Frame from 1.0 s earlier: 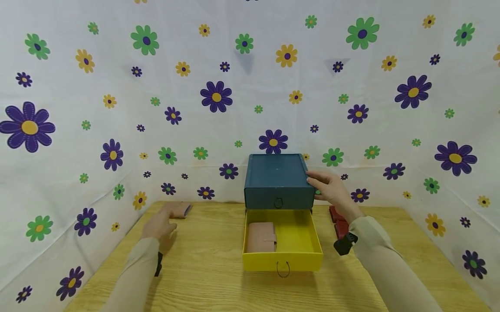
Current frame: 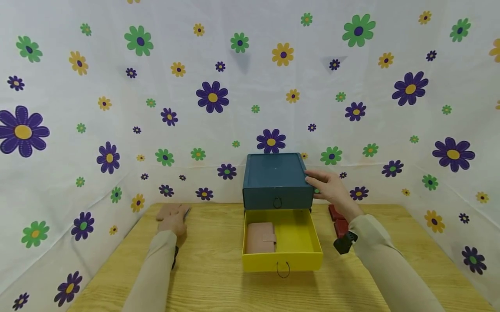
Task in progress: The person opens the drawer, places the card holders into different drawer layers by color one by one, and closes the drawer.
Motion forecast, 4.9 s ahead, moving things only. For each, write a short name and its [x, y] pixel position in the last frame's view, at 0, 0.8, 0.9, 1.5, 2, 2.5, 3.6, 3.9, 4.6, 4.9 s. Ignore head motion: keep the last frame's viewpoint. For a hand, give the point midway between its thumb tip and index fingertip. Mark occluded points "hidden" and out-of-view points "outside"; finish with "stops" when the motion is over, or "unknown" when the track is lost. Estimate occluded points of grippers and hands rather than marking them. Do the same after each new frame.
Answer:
pink card holder: [173, 211] [172, 220] [172, 221] [172, 223] [173, 224] [174, 225] [189, 213] [199, 211] [217, 213] [221, 211]
left hand: [182, 212] [184, 219] [182, 221] [175, 225] [172, 224] [171, 227] [186, 217] [195, 214] [209, 217] [211, 218]

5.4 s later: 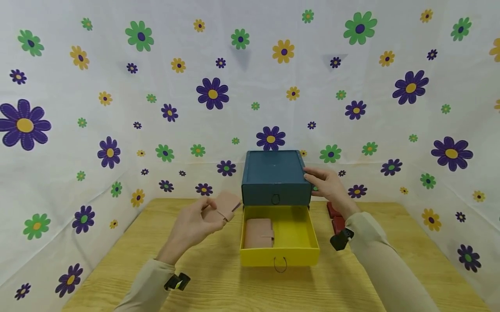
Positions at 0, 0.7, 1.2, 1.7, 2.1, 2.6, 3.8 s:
pink card holder: [224, 206] [253, 218] [270, 224] [277, 228] [280, 233] [293, 234] [292, 228]
left hand: [214, 213] [239, 220] [258, 225] [267, 222] [271, 227] [273, 221] [268, 234]

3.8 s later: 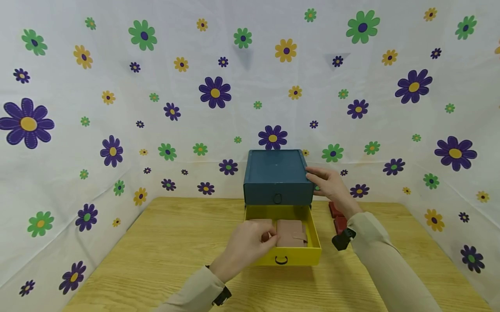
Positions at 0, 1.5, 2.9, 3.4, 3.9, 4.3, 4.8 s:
yellow drawer with ring pull: [281, 237] [281, 238] [280, 233] [280, 230] [279, 226] [279, 223] [279, 219]
left hand: [268, 234] [274, 269] [274, 252] [274, 247] [274, 241] [275, 236] [274, 229]

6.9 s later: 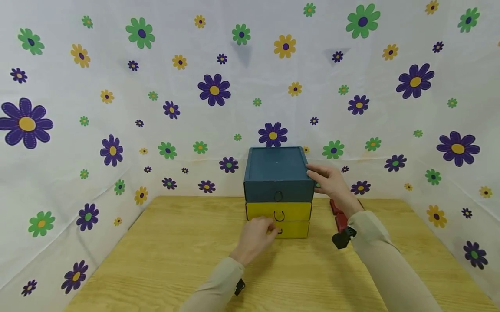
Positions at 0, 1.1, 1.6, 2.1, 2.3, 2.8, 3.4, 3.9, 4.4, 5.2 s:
left hand: [267, 226] [260, 228] [260, 222] [256, 211] [253, 205] [243, 192] [237, 174] [241, 172] [243, 173] [245, 174]
right hand: [296, 167] [297, 167] [299, 168] [304, 186] [304, 193] [302, 212] [292, 226] [284, 229] [273, 229] [269, 234]

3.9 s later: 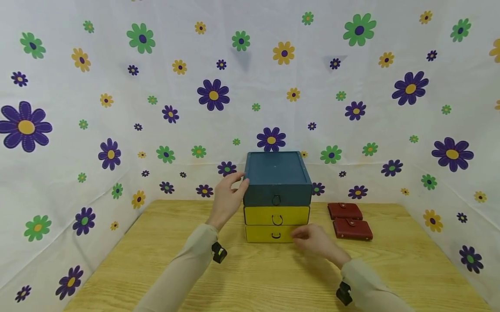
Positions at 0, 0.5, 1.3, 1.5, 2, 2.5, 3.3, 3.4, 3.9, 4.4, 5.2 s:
yellow drawer with ring pull: [277, 234] [277, 234] [276, 234] [276, 237] [277, 239] [277, 242] [277, 248] [277, 248] [277, 252] stops
right hand: [282, 233] [272, 233] [268, 238] [268, 240] [270, 245] [270, 253] [269, 268] [269, 269] [269, 276] stops

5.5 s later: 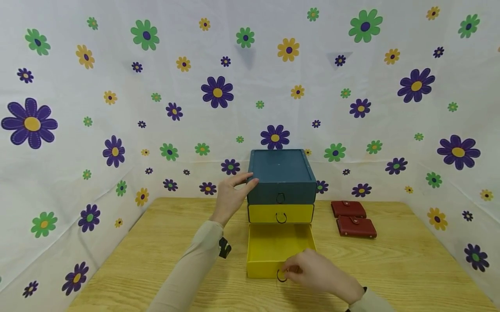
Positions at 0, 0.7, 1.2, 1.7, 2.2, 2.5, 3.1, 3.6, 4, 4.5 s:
red card holder: [356, 227] [356, 227] [356, 227] [356, 227] [354, 226] [354, 227] [354, 228] [351, 233] stops
right hand: [273, 267] [291, 237] [313, 226] [327, 219] [332, 221] [333, 222] [335, 224] [335, 228] stops

